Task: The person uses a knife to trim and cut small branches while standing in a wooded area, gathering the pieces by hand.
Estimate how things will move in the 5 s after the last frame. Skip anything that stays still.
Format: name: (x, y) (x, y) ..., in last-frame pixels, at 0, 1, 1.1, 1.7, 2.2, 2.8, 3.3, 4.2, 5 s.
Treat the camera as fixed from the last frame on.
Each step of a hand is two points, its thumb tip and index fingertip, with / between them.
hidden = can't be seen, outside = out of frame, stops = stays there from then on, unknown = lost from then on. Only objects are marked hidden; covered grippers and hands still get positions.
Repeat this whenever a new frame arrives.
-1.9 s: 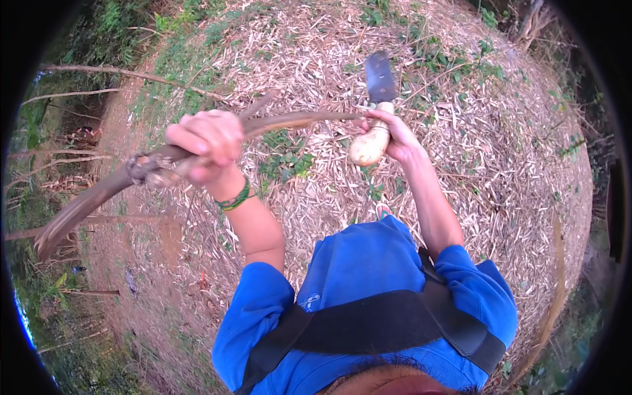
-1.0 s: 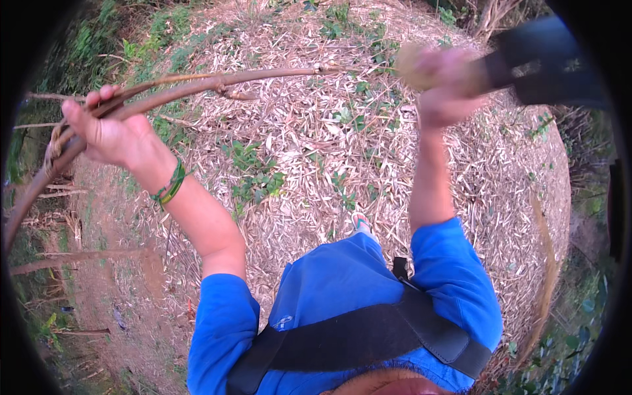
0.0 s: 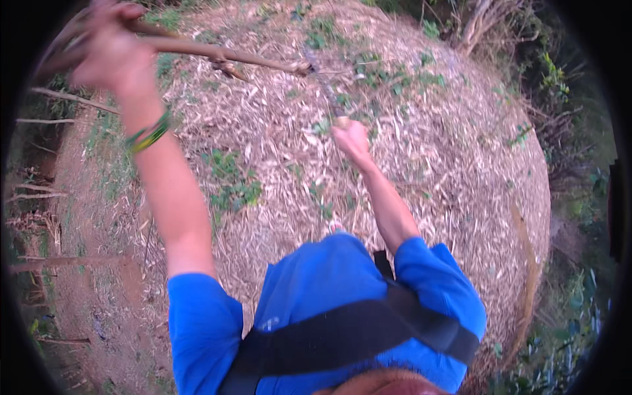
large knife with wooden handle: (331, 104) (338, 63) (334, 39) (283, 127) (297, 114) (310, 56) (303, 156) (290, 188) (233, 226)
thick knotted branch with twigs: (163, 44) (133, 99) (126, 104) (115, 129) (116, 121) (106, 149) (47, 235) (159, 356) (116, 284)
left hand: (84, 25)/(90, 34) (79, 88)/(81, 100) (73, 90)/(75, 102) (90, 103)/(92, 118) (102, 94)/(105, 90) (67, 139)/(73, 144) (22, 219)/(30, 229) (171, 353)/(176, 359) (111, 285)/(108, 295)
right hand: (335, 120)/(338, 123) (325, 96)/(325, 100) (328, 80)/(330, 83) (285, 153)/(287, 155) (301, 138)/(302, 139) (309, 104)/(316, 103) (299, 172)/(301, 172) (305, 199)/(313, 197) (245, 236)/(249, 239)

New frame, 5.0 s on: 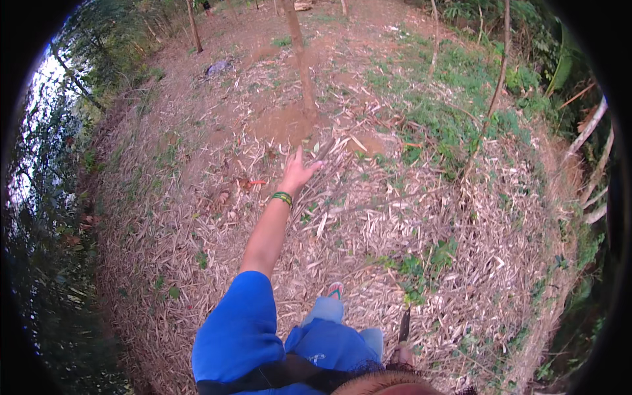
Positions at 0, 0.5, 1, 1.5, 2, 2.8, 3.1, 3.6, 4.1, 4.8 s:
large knife with wooden handle: (404, 331) (370, 380) outside outside outside outside outside outside outside outside
bundle of long thin sticks: hidden hidden hidden hidden hidden outside outside outside outside (450, 393)
left hand: (320, 166)/(297, 149) (269, 322)/(265, 318) (332, 314)/(323, 317) (374, 319)/(370, 311) (450, 322)/(447, 317) (450, 343)/(459, 331) (444, 358)/(445, 349) (454, 359)/(466, 346) (453, 368)/(460, 358) (410, 369)/(403, 365)
right hand: (396, 347)/(394, 350) (359, 385)/(352, 387) outside outside outside outside outside outside outside outside

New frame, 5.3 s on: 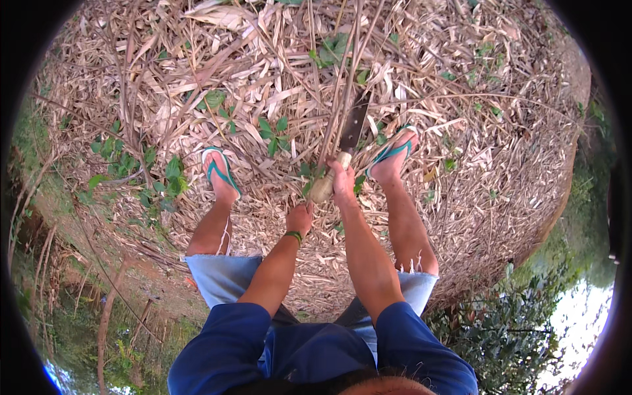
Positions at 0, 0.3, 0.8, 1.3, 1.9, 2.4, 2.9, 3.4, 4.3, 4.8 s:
large knife with wooden handle: (349, 141) (346, 131) (380, 150) (475, 208) (441, 189) (415, 383) outside outside outside outside
bundle of long thin sticks: (350, 79) (342, 84) (377, 92) (483, 141) (430, 129) outside outside outside (247, 364) (183, 377)
single long thin stick: hidden (322, 107) (322, 107) (352, 112) (335, 112) (130, 166) (189, 341) (279, 349) hidden hidden
left hand: (313, 203)/(305, 212) (314, 203)/(305, 198) (325, 191)/(319, 186) (325, 206)/(314, 198) (333, 206)/(329, 210) (235, 217)/(242, 218) (192, 348)/(205, 348) (274, 389)/(296, 372) (254, 383)/(256, 377) (195, 382)/(192, 376)
right hand: (334, 160)/(333, 159) (329, 154)/(327, 149) (366, 178)/(362, 176) (443, 245)/(445, 232) (414, 219)/(416, 208) (355, 365)/(369, 354) outside outside outside outside

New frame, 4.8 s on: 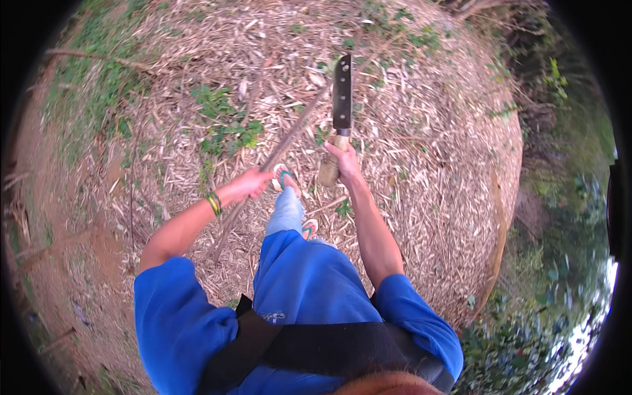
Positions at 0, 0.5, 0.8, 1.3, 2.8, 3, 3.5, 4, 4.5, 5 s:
large knife with wooden handle: (342, 117) (273, 77) (270, 25) (438, 11) hidden (423, 28) (385, 76) hidden (371, 76) (405, 80)
bundle of long thin sticks: (281, 148) (290, 87) (236, 76) outside outside hidden outside outside (295, 3) outside
left hand: (275, 171)/(266, 176) (230, 157)/(216, 127) (231, 150)/(205, 136) outside unknown
right hand: (327, 141)/(330, 139) (264, 102)/(267, 97) (252, 49)/(255, 48) (420, 38)/(418, 38) unknown

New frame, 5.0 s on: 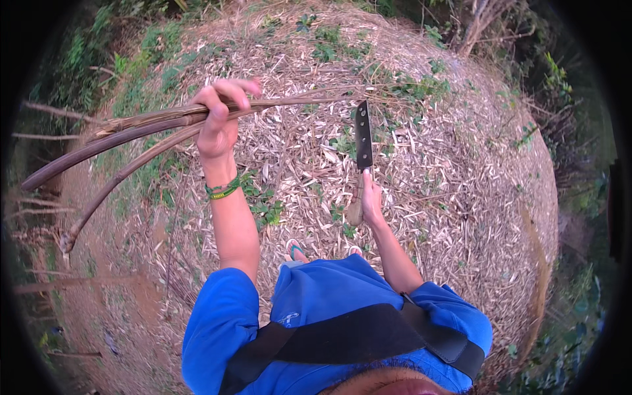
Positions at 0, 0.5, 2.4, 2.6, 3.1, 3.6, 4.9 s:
large knife with wooden handle: (363, 156) (379, 165) (339, 143) (353, 171) (368, 92) (365, 205) (345, 136)
bundle of long thin sticks: (227, 109) (278, 54) (216, 145) (225, 157) (212, 139) (207, 95) (204, 99)
left hand: (220, 106)/(228, 114) (254, 14)/(243, 43) (192, 131)/(211, 156) (182, 149)/(202, 169) (161, 136)/(185, 154) (157, 81)/(175, 104) (157, 84)/(173, 104)
right hand: (367, 171)/(358, 185) (378, 179)/(370, 195) (354, 152)/(362, 164) (360, 176)/(355, 192) (375, 113)/(373, 130) (369, 212)/(369, 217) (346, 150)/(348, 165)

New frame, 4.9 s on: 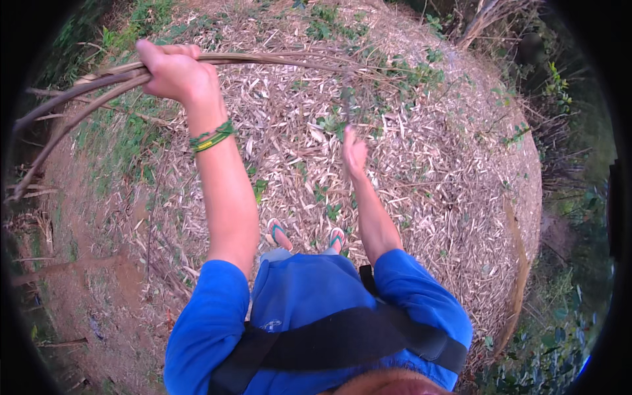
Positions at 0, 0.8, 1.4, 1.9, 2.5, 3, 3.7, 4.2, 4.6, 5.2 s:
large knife with wooden handle: (348, 116) (347, 133) (376, 83) (372, 160) outside (356, 137) (368, 169) (362, 133) (353, 96) (385, 82)
bundle of long thin sticks: (199, 59) (226, 11) (188, 87) (189, 70) (188, 108) (203, 117) (182, 75) (176, 111) (159, 101) (180, 82)
left hand: (147, 41)/(163, 64) outside/(187, 7) (130, 77)/(151, 101) (135, 54)/(159, 78) (130, 119)/(153, 137) (153, 108)/(177, 123) (89, 75)/(132, 92) (100, 124)/(124, 128) (78, 122)/(112, 122) (93, 90)/(134, 99)
right hand: (347, 130)/(347, 145) (350, 142)/(351, 155) (382, 103)/(376, 122) (369, 162)/(365, 172) (440, 27)/(394, 28) (365, 144)/(353, 160) (364, 173)/(367, 184) (363, 153)/(357, 166) (345, 114)/(348, 119) (379, 111)/(368, 121)

